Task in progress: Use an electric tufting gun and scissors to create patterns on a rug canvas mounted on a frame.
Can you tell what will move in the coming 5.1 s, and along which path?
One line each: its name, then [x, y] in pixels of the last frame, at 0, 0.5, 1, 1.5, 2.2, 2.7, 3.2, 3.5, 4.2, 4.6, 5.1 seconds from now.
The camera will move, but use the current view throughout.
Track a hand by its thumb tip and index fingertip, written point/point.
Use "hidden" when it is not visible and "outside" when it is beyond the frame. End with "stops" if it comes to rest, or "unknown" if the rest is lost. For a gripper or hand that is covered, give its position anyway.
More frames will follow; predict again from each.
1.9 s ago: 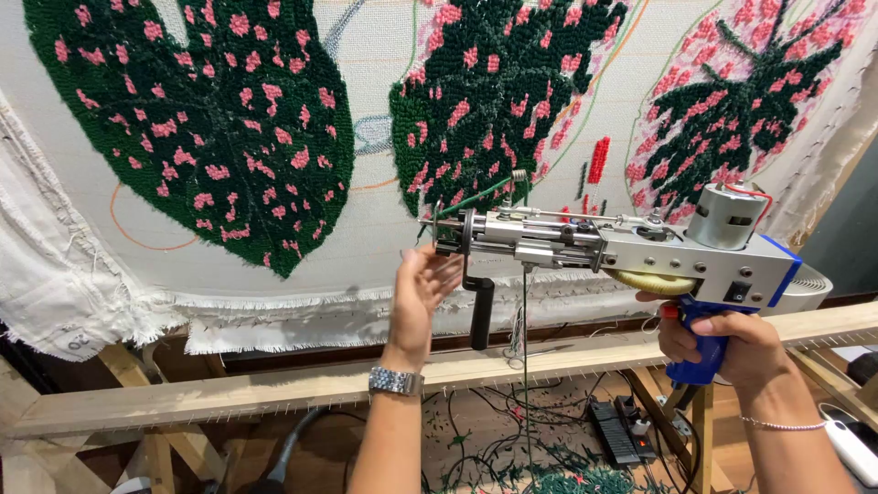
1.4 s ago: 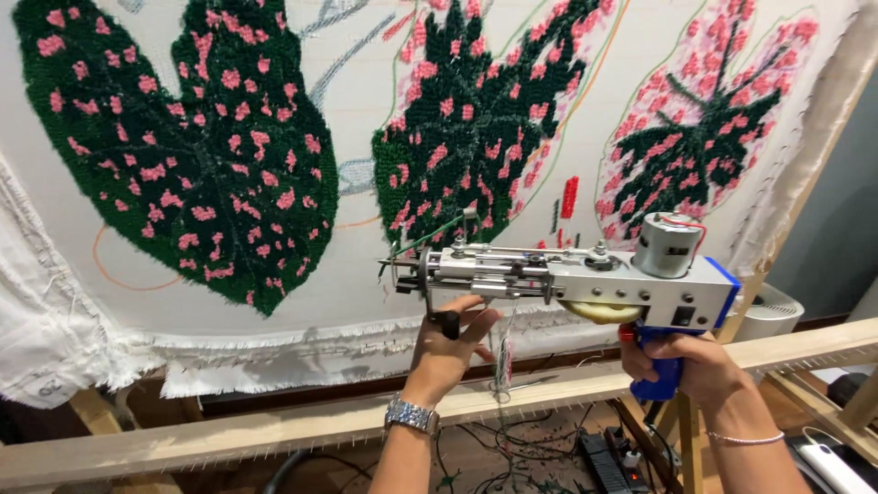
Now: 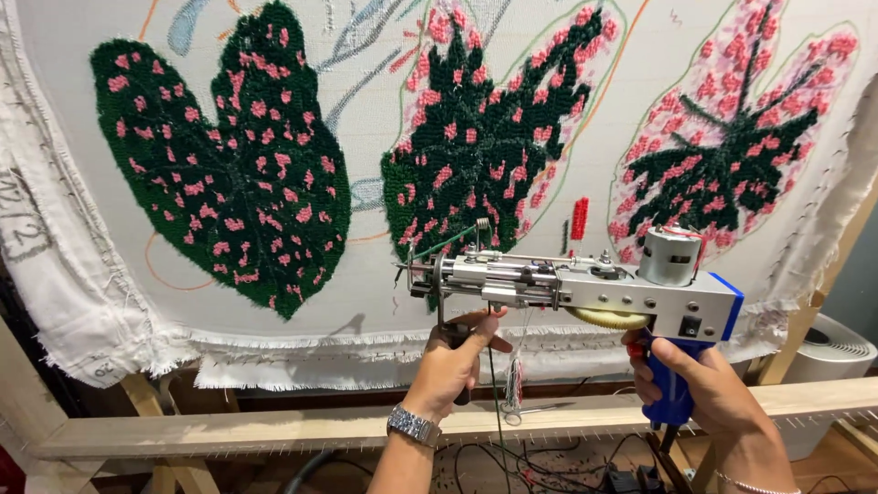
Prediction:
silver and blue electric tufting gun: [606, 292] [607, 293] [611, 294] [589, 293] [558, 297] [547, 294] [516, 296] [518, 294] [543, 292] [577, 286] [576, 281]
left hand: [493, 322]/[505, 316] [500, 331]/[513, 331] [508, 314]/[518, 318] [485, 294]/[491, 311] [468, 291]/[476, 309] [466, 290]/[477, 307] [456, 284]/[463, 297] [454, 282]/[464, 293] [456, 287]/[468, 280] [478, 301]/[487, 305] [482, 295]/[492, 286]
right hand: [659, 345]/[633, 347] [657, 337]/[632, 342] [669, 343]/[634, 345] [621, 366]/[618, 360] [582, 371]/[580, 361] [561, 366]/[561, 359] [510, 364]/[511, 350] [508, 358]/[512, 353] [555, 362]/[557, 349] [609, 367]/[608, 358] [608, 364]/[602, 348]

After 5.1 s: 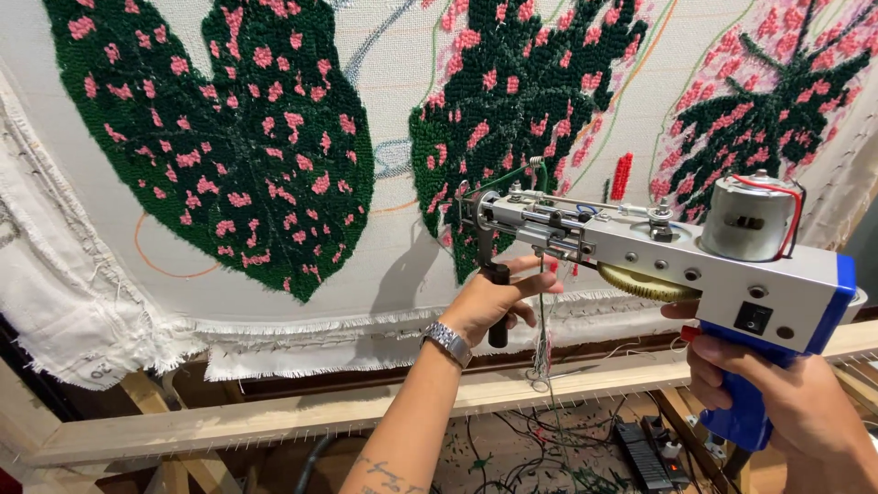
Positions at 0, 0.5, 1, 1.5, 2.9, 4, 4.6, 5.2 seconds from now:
silver and blue electric tufting gun: [658, 257] [673, 258] [659, 257] [655, 260] [625, 264] [585, 260] [626, 256] [664, 253]
left hand: [549, 277]/[551, 264] [555, 296]/[554, 299] [524, 295]/[534, 291] [446, 243]/[458, 253] [531, 297]/[533, 304] [510, 266]/[508, 264] [527, 280]/[524, 257] [546, 266]/[559, 270]
right hand: [702, 348]/[682, 328] [725, 346]/[702, 314] [709, 343]/[704, 331] [704, 344]/[687, 325] [669, 341]/[653, 323] [601, 331]/[593, 324] [664, 338]/[647, 314] [715, 343]/[698, 326]

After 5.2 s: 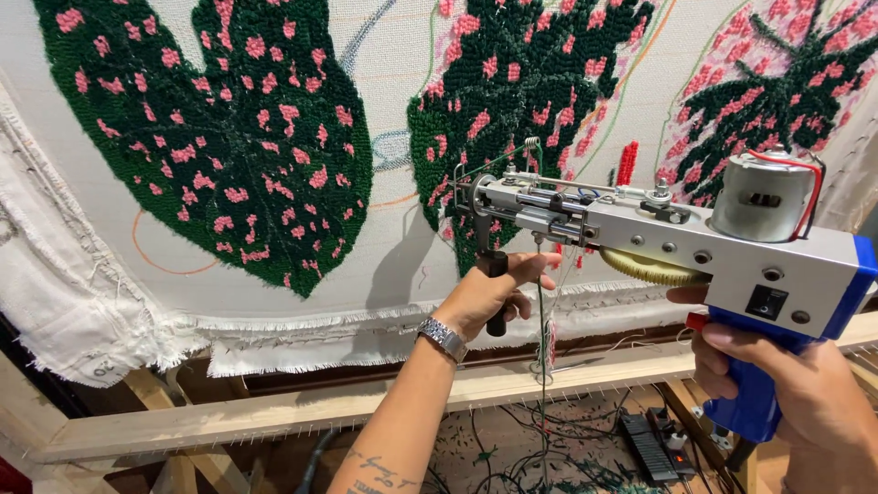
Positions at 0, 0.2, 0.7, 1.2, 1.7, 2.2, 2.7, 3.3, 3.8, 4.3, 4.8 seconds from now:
silver and blue electric tufting gun: [665, 243] [662, 242] [653, 248] [636, 250] [625, 252] [588, 257] [584, 256] [594, 244] [656, 249] [693, 243] [685, 249]
left hand: [544, 258]/[558, 262] [540, 266]/[553, 271] [536, 278]/[551, 282] [535, 295]/[543, 302] [533, 290]/[540, 297] [513, 269]/[517, 269] [513, 267]/[512, 260] [516, 259]/[516, 250] [545, 274]/[555, 271] [560, 284]/[562, 287] [550, 293]/[555, 297]
right hand: [717, 335]/[700, 318] [714, 336]/[682, 303] [707, 333]/[695, 320] [683, 335]/[662, 312] [674, 333]/[668, 322] [617, 334]/[613, 314] [606, 328]/[602, 318] [614, 325]/[605, 313] [705, 339]/[684, 309] [748, 338]/[729, 330] [737, 340]/[698, 312]

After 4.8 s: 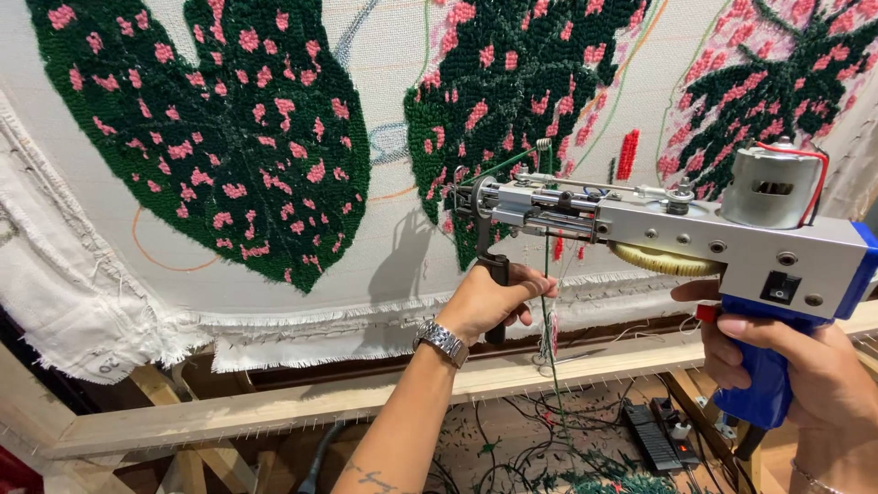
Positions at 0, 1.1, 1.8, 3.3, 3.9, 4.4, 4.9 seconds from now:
silver and blue electric tufting gun: [679, 233] [676, 238] [623, 241] [583, 242] [625, 235] [693, 228] [648, 237]
left hand: [545, 279]/[550, 284] [547, 272]/[558, 276] [529, 288]/[529, 299] [508, 256]/[510, 257] [529, 261]/[531, 242] [552, 260]/[564, 268] [532, 276]/[546, 282]
right hand: [731, 323]/[693, 296] [724, 326]/[690, 302] [666, 325]/[646, 306] [601, 321]/[592, 312] [668, 325]/[648, 298] [752, 323]/[710, 293] [700, 323]/[686, 311]

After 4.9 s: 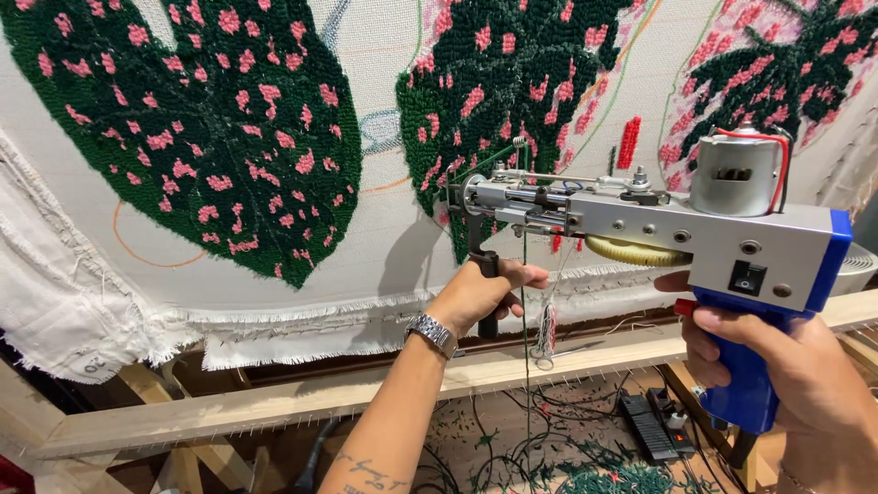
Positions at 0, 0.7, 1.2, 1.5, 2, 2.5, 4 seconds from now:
silver and blue electric tufting gun: [652, 228] [632, 231] [594, 230] [574, 239] [584, 238] [610, 231] [733, 222]
left hand: [531, 268]/[545, 274] [527, 282]/[534, 290] [516, 252]/[514, 260] [505, 246]/[504, 249] [505, 243]/[508, 243] [520, 244]/[525, 235] [561, 242]/[577, 246]
right hand: [706, 317]/[691, 304] [686, 315]/[665, 296] [626, 319]/[619, 305] [597, 322]/[585, 306] [606, 321]/[596, 309] [631, 318]/[613, 295] [856, 301]/[750, 255]

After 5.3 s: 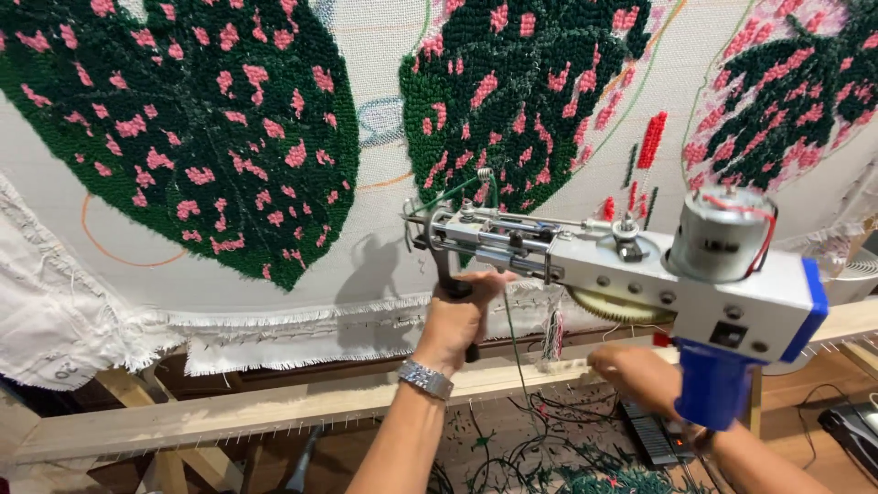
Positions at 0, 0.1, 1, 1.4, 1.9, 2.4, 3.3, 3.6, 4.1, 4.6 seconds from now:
silver and blue electric tufting gun: [631, 279] [620, 296] [521, 367] [529, 362] [527, 366] stops
small metal scissors: hidden hidden [508, 200] [500, 201] [502, 201] [498, 200] [478, 197] [496, 202] [502, 204] [496, 200]
left hand: [498, 279]/[506, 280] [471, 276]/[479, 275] [425, 283]/[425, 252] [425, 278]/[425, 244] [435, 275]/[424, 246] [432, 276]/[430, 273] [442, 281]/[438, 273] [438, 276]/[436, 265] [444, 273]/[433, 234] [443, 272]/[426, 216]
right hand: [599, 371]/[592, 362] [597, 354]/[590, 347] [476, 200]/[471, 182] [471, 198]/[467, 181] [472, 195]/[468, 180] [472, 193]/[465, 179] [460, 191]/[453, 176] [472, 195]/[466, 180] stops

